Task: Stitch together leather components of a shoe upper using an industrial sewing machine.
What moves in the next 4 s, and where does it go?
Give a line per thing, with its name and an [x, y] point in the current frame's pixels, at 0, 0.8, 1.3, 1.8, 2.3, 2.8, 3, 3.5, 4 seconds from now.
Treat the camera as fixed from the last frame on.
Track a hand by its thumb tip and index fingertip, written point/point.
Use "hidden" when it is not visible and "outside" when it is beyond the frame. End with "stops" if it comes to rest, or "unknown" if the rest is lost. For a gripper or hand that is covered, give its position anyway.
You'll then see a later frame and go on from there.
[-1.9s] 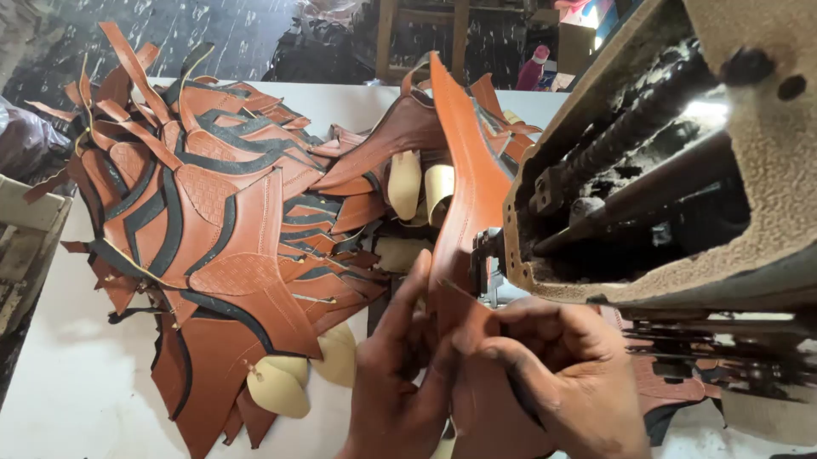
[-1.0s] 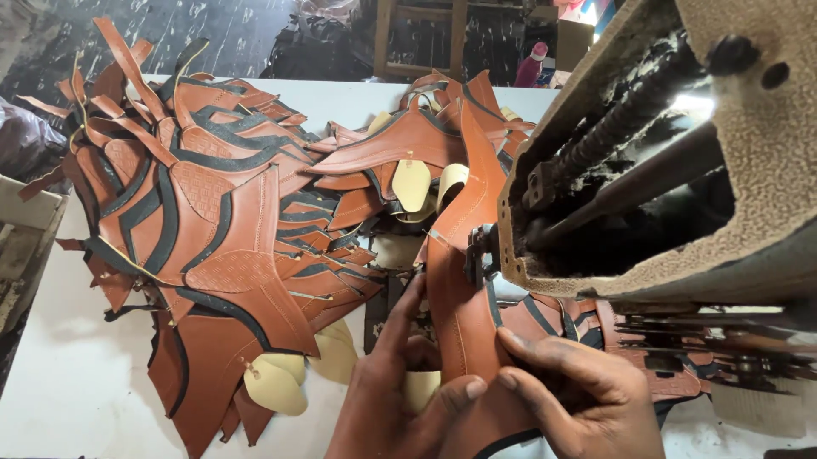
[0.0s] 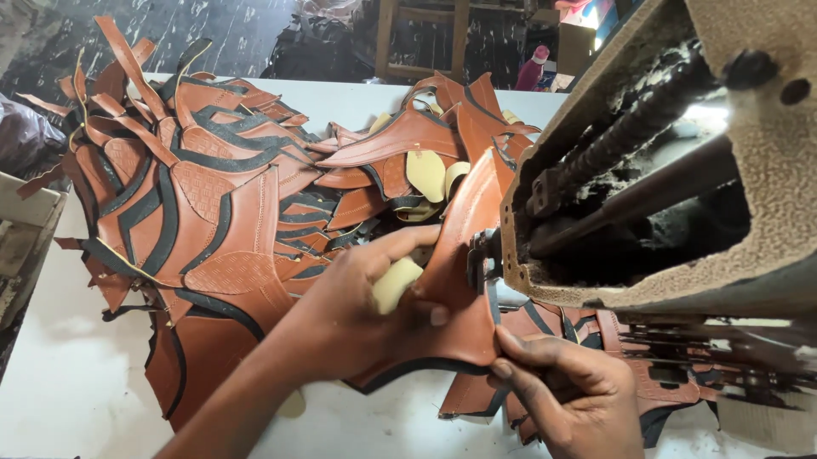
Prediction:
brown leather upper with black trim: [456, 312] [445, 254] [424, 275] [437, 306] [446, 273] [453, 228] [454, 227] [454, 233] [426, 205]
brown leather upper with black trim: [479, 389] [479, 389] [479, 389] [478, 388] [477, 388] [477, 387] [521, 352] [494, 400] [476, 408]
left hand: [450, 316]/[454, 239] [442, 246]/[443, 201] [430, 305]/[407, 285] [465, 335]/[421, 288] [502, 382]/[457, 318] [455, 347]/[431, 278] [446, 332]/[436, 261] [435, 288]/[445, 245] [458, 313]/[450, 255]
right hand: [502, 373]/[497, 346] [516, 351]/[493, 301] [564, 354]/[511, 300] [515, 396]/[512, 352] [519, 375]/[511, 349] [491, 340]/[534, 307] [498, 341]/[558, 298] [508, 409]/[510, 358] [517, 412]/[517, 369]

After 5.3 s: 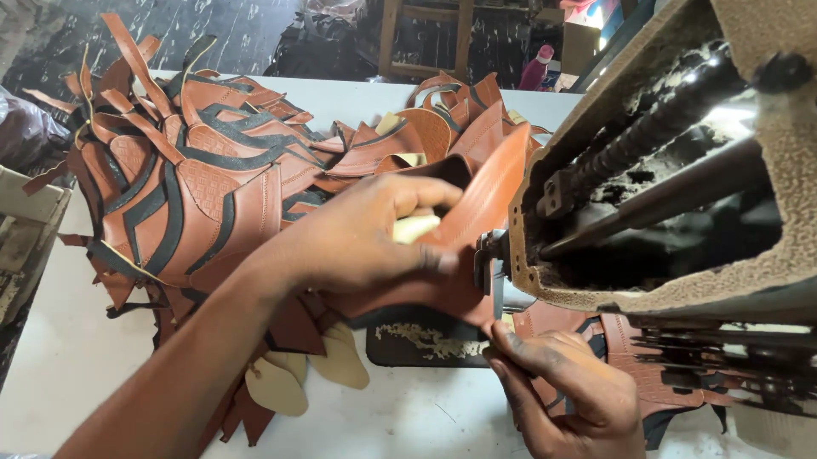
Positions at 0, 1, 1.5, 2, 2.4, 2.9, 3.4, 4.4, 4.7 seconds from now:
brown leather upper with black trim: [447, 274] [444, 296] [445, 292] [460, 235] [478, 203] [497, 189] [470, 164] stops
brown leather upper with black trim: hidden hidden hidden hidden [616, 410] [502, 389] [496, 409] [472, 312] [468, 272]
left hand: [451, 274]/[472, 229] [466, 329]/[455, 290] [484, 344]/[444, 286] [486, 368]/[457, 314] [463, 330]/[448, 260] [459, 291]/[461, 233] [467, 320]/[431, 277] [445, 307]/[465, 244] [455, 264]/[457, 209]
right hand: [495, 365]/[498, 333] [524, 351]/[523, 315] [526, 396]/[522, 359] [558, 354]/[552, 329] [733, 386]/[727, 359] [525, 415]/[535, 362] [531, 395]/[527, 354] [510, 376]/[509, 340] [507, 359]/[502, 313]

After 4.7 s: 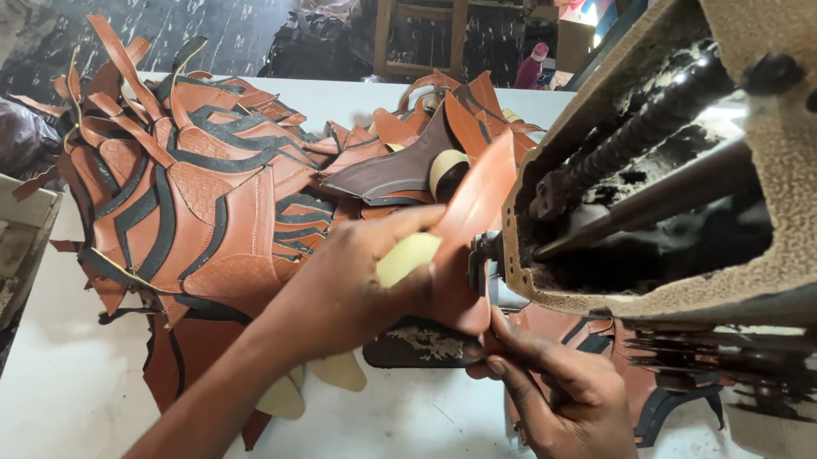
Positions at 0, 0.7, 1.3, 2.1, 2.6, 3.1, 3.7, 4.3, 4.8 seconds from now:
brown leather upper with black trim: [457, 274] [431, 258] [439, 314] [460, 257] [464, 229] [465, 227] [459, 232] [395, 187] [395, 187]
brown leather upper with black trim: hidden hidden hidden hidden [609, 415] [618, 407] [496, 399] [489, 397] [468, 356]
left hand: [442, 267]/[445, 210] [403, 272]/[407, 239] [451, 361]/[428, 310] [442, 304]/[447, 283] [454, 343]/[435, 272] [450, 305]/[447, 239] [477, 334]/[445, 251] [507, 405]/[483, 387] [436, 362]/[419, 340]
right hand: [497, 362]/[492, 315] [548, 334]/[501, 284] [521, 398]/[516, 351] [516, 364]/[514, 334] [558, 402]/[555, 385] [617, 355]/[636, 328] [514, 379]/[515, 336] [529, 408]/[522, 378] [515, 411]/[508, 370]

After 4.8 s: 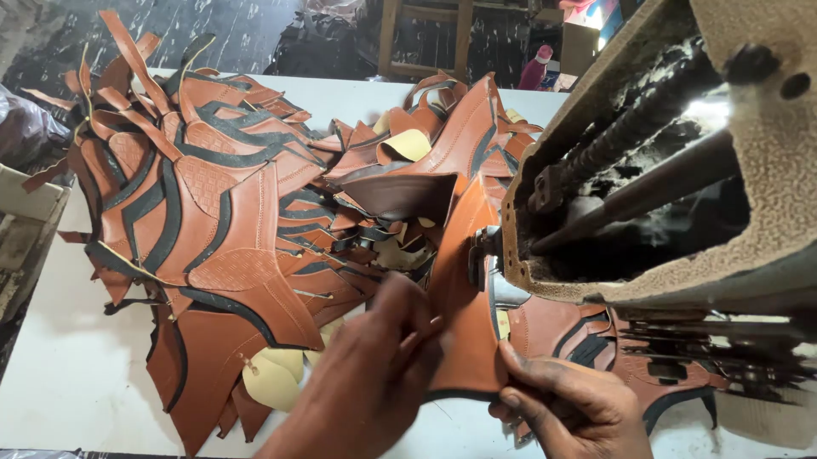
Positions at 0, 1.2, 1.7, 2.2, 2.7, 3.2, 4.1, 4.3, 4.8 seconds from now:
brown leather upper with black trim: [462, 338] [446, 230] [419, 257] [440, 290] [446, 256] [460, 214] [479, 185] [482, 174] [482, 174]
left hand: [430, 341]/[414, 320] [431, 215]/[439, 178] [409, 297]/[389, 255] [449, 330]/[428, 288] [444, 293]/[419, 264] [461, 339]/[428, 265] [450, 289]/[437, 230] [477, 376]/[452, 363] [498, 394]/[495, 380]
right hand: [508, 393]/[502, 354] [526, 337]/[500, 281] [511, 317]/[491, 281] [520, 385]/[513, 349] [510, 363]/[507, 334] [504, 335]/[503, 314] [538, 363]/[552, 321] [543, 396]/[559, 360] [523, 425]/[559, 380]

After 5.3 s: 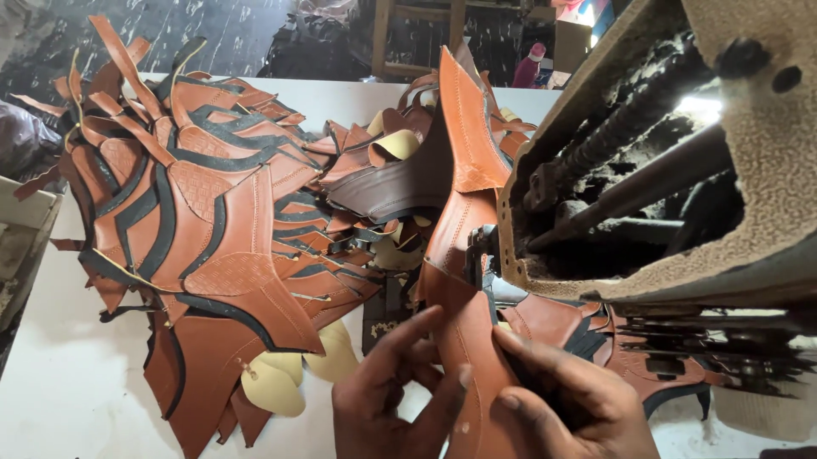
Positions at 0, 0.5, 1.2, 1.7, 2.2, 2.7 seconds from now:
brown leather upper with black trim: [483, 395] [482, 393] [457, 350] [455, 306] [447, 250] [427, 253]
left hand: [464, 377]/[436, 314] [452, 340]/[430, 288] [448, 359]/[451, 244] [442, 303]/[457, 250] [437, 247]/[454, 213] [429, 267]/[435, 238]
right hand: [508, 395]/[506, 337] [529, 409]/[528, 372] [515, 388]/[508, 354] [505, 353]/[500, 324] [500, 338]/[491, 294] [544, 316]/[489, 265]

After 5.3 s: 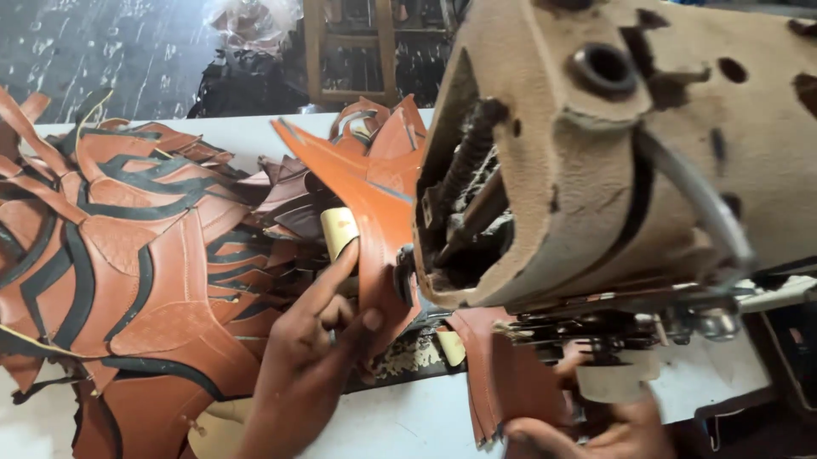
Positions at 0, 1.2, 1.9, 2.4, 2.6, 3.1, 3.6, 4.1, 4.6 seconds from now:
brown leather upper with black trim: [383, 229] [370, 251] [326, 234] stops
brown leather upper with black trim: [523, 389] [425, 418] [412, 399] [402, 373] [391, 355] [373, 321] [363, 280] [353, 299] [350, 322]
left hand: [382, 321]/[361, 253] [355, 341]/[361, 292] [394, 396]/[388, 365] [370, 395]/[359, 359] [336, 378]/[341, 298] [325, 297]/[343, 254] [360, 286]/[364, 245] [340, 290]/[349, 307] [339, 333]/[359, 325]
right hand: outside/[561, 430] [447, 403]/[440, 354] [457, 415]/[448, 381] [457, 410]/[444, 378] [445, 406]/[436, 374] [431, 380]/[421, 340] [432, 372]/[412, 333] [490, 368]/[412, 314] [471, 362]/[426, 312]

